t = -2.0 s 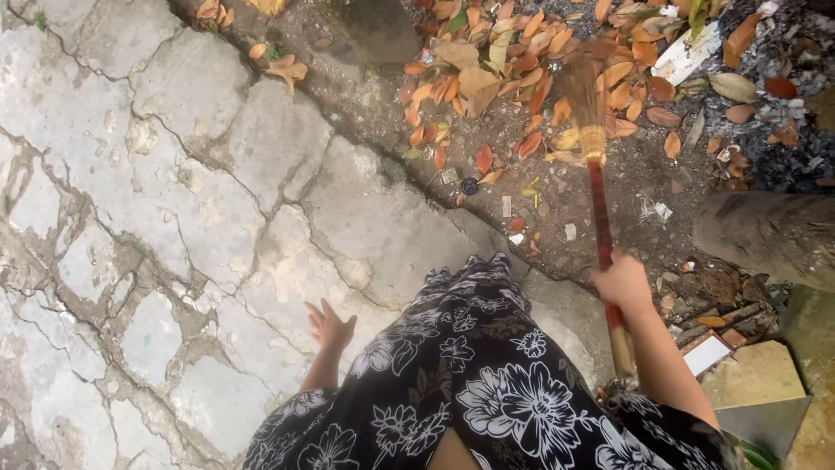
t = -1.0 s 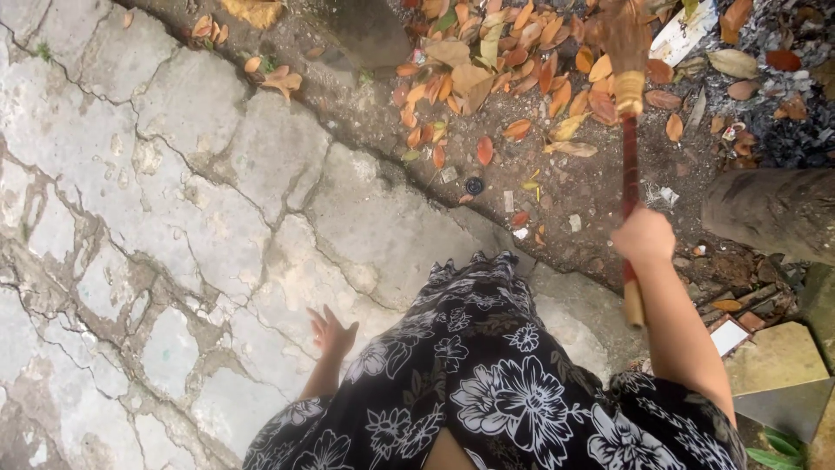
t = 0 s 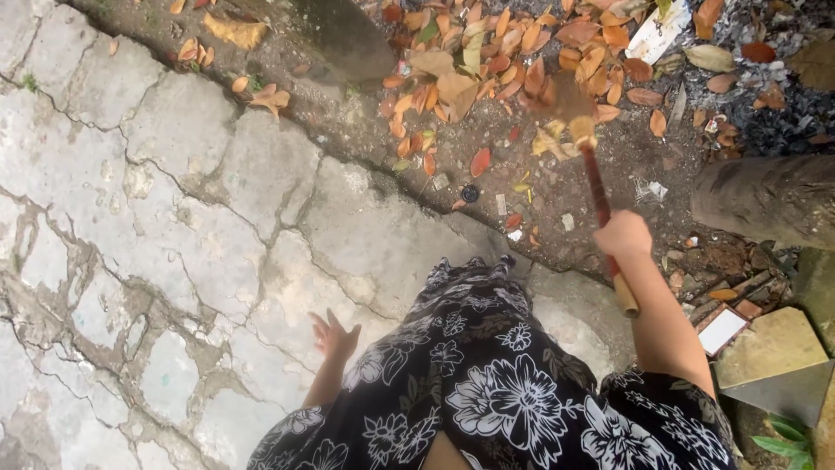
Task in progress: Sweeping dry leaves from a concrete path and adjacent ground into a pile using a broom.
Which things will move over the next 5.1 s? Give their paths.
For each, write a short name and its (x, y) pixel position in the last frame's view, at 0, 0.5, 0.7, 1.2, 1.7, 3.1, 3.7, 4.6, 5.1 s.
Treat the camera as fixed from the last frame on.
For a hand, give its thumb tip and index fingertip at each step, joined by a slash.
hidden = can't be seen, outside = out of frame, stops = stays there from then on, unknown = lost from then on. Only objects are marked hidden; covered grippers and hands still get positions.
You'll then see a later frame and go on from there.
stick broom with red handle: (594, 176) (565, 226) (521, 258) (589, 200) (524, 246) (456, 205) (558, 73) (408, 154) (422, 128)
pile of dry orange leaves: (515, 65) (516, 71) (516, 69) (515, 66) (518, 70) (484, 64) (462, 19) (468, 9) outside
left hand: (362, 324)/(326, 308) (370, 312)/(337, 296) (375, 300)/(344, 281) (365, 324)/(333, 310) (375, 305)/(346, 290) (356, 326)/(330, 312) (294, 238)/(268, 228) (270, 221)/(248, 209) (273, 235)/(252, 226)
right hand: (599, 237)/(605, 235) (575, 296)/(578, 292) (543, 304)/(546, 290) (584, 266)/(601, 259) (552, 277)/(552, 279) (475, 236)/(480, 236) (540, 138)/(545, 137) (417, 197)/(421, 190) (427, 193)/(429, 186)

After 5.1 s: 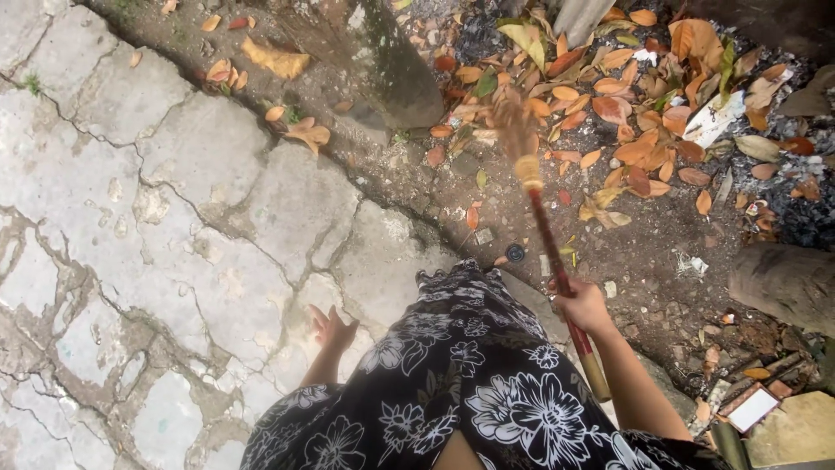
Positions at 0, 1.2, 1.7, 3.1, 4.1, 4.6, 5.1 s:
stick broom with red handle: (545, 232) (505, 202) (568, 148) (515, 133) (620, 180) (679, 221) (511, 154)
pile of dry orange leaves: (607, 111) (632, 101) (660, 78) (663, 71) (661, 107) (645, 115) (655, 91)
left hand: (360, 320)/(333, 306) (375, 306)/(348, 292) (378, 326)/(347, 313) (391, 296)/(364, 279) (388, 283)/(363, 261) (362, 321)/(336, 305) (380, 304)/(353, 286)
right hand: (551, 303)/(549, 293) (510, 256)/(515, 251) (569, 189)/(571, 183) (525, 181)/(527, 181) (615, 218)/(622, 214) (643, 287)/(641, 268) (510, 205)/(512, 187)

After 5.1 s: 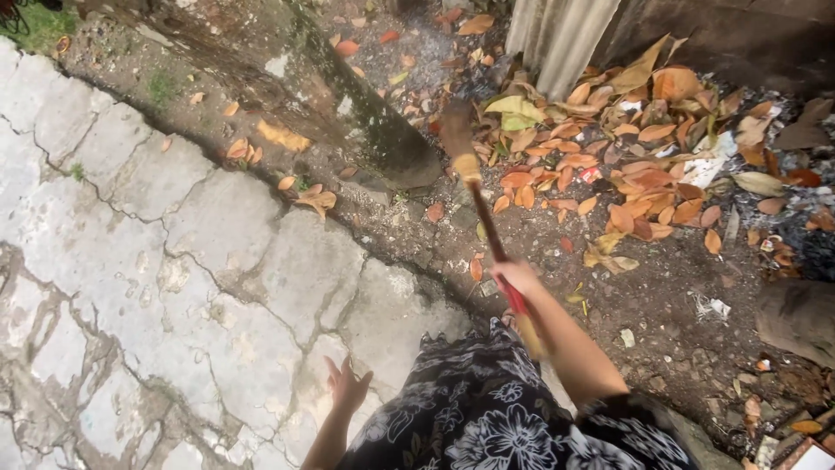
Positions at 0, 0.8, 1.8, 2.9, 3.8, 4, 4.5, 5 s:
stick broom with red handle: (487, 222) (614, 220) (537, 269) (586, 292) (670, 250) (655, 283) (528, 358) (597, 363)
pile of dry orange leaves: (613, 159) (652, 154) (658, 177) (669, 175) (658, 168) (659, 167) (643, 205) (660, 227)
left hand: (373, 374)/(347, 356) (384, 351)/(358, 334) (378, 364)/(358, 342) (400, 345)/(377, 322) (383, 362)/(363, 343) (384, 360)/(364, 341) (385, 368)/(363, 345) (380, 404)/(356, 381)
right hand: (490, 271)/(492, 253) (603, 272)/(603, 272) (540, 311)/(544, 306) (589, 353)/(589, 343) (663, 308)/(662, 311) (642, 359)/(642, 355) (538, 400)/(543, 397) (596, 435)/(600, 421)

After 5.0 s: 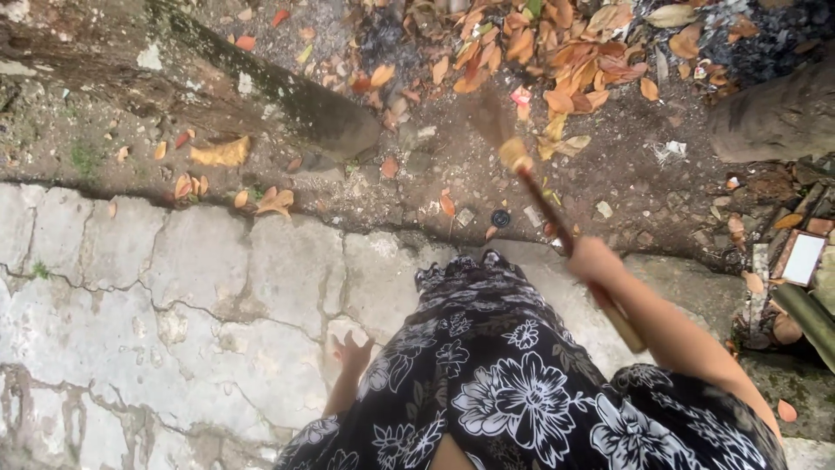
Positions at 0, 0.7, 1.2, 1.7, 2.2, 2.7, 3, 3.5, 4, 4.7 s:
stick broom with red handle: (548, 209) (641, 206) (677, 303) (684, 231) (623, 327) (663, 323) (701, 364) (748, 333) (757, 307) (695, 292)
pile of dry orange leaves: (555, 55) (611, 92) (628, 98) (621, 102) (564, 26) stops
left hand: (378, 334)/(352, 326) (437, 406)/(407, 392) (449, 386)/(419, 370) (446, 396)/(415, 377) (453, 390)/(425, 372) (453, 408)/(423, 390) (449, 404)/(421, 386) (449, 407)/(424, 387) (459, 396)/(434, 376) (444, 333)/(439, 346)
right hand: (567, 270)/(570, 260) (637, 275)/(646, 269) (699, 334)/(703, 333) (689, 298)/(696, 295) (647, 372)/(652, 363) (700, 397)/(699, 379) (736, 421)/(741, 413) (798, 416)/(783, 400) (790, 357)/(789, 347) (660, 315)/(657, 315)

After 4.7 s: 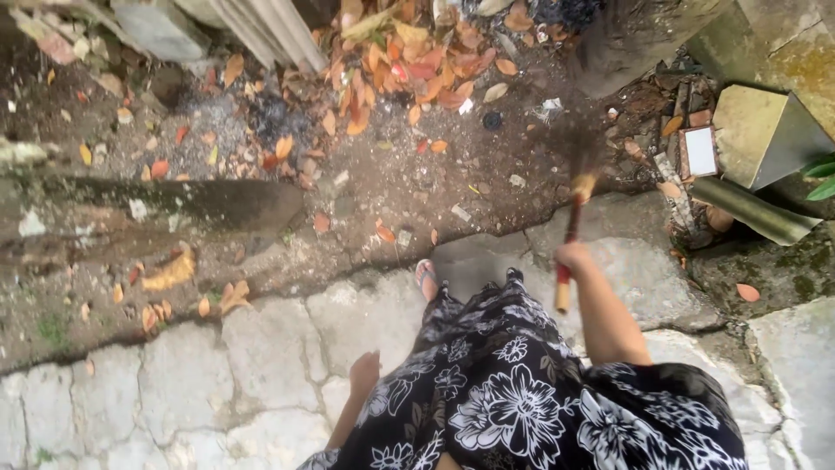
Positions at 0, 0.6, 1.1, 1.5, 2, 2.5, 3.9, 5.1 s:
stick broom with red handle: (574, 222) (450, 152) (526, 266) (672, 399) (638, 408) (687, 319) (544, 160) (430, 163)
pile of dry orange leaves: (411, 63) (411, 63) (411, 63) (411, 63) (411, 63) (411, 63) (411, 63) (354, 34)
left hand: (375, 351)/(379, 365) (321, 251)/(323, 239) (366, 205)/(384, 194) (378, 226)/(392, 220) (432, 254)/(434, 246) (426, 292)/(425, 283) (315, 264)/(317, 258) (329, 319)/(322, 311)
right hand: (556, 254)/(556, 255) (441, 210)/(452, 207) (486, 330)/(494, 323) (589, 416)/(602, 424) outside (634, 356)/(640, 358) (514, 207)/(529, 195) (440, 190)/(442, 199)

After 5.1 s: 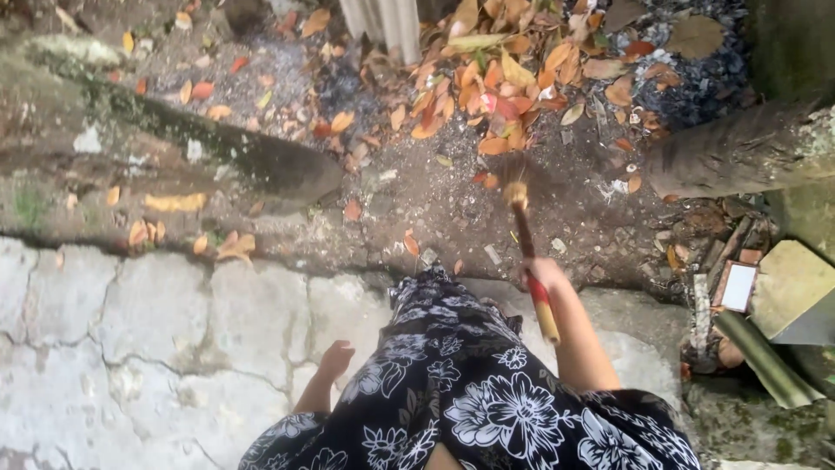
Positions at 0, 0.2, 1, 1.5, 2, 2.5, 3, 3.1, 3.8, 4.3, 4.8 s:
stick broom with red handle: (524, 238) (561, 232) (566, 261) (572, 207) (482, 313) (552, 201) (489, 318) (491, 298) (500, 303) (530, 252) (511, 283)
pile of dry orange leaves: (502, 81) (506, 87) (521, 118) (496, 119) (488, 122) (504, 117) stops
left hand: (360, 346)/(354, 332) (379, 364)/(378, 352) (413, 409)/(404, 401) (407, 431)/(402, 425) (398, 418)/(392, 413) (404, 427)/(397, 422) (408, 407)/(400, 400) (409, 412)/(401, 406) (409, 409)/(400, 403) (407, 418)/(399, 413) (406, 395)/(397, 388)
right hand: (524, 268)/(523, 278) (563, 274)/(561, 283) (602, 304)/(609, 293) (612, 263)/(623, 253) (518, 337)/(524, 332) (586, 270)/(595, 247) (504, 318)/(514, 320) (510, 309)/(519, 312) (541, 335)/(541, 331) (565, 301)/(569, 286) (552, 316)/(556, 308)

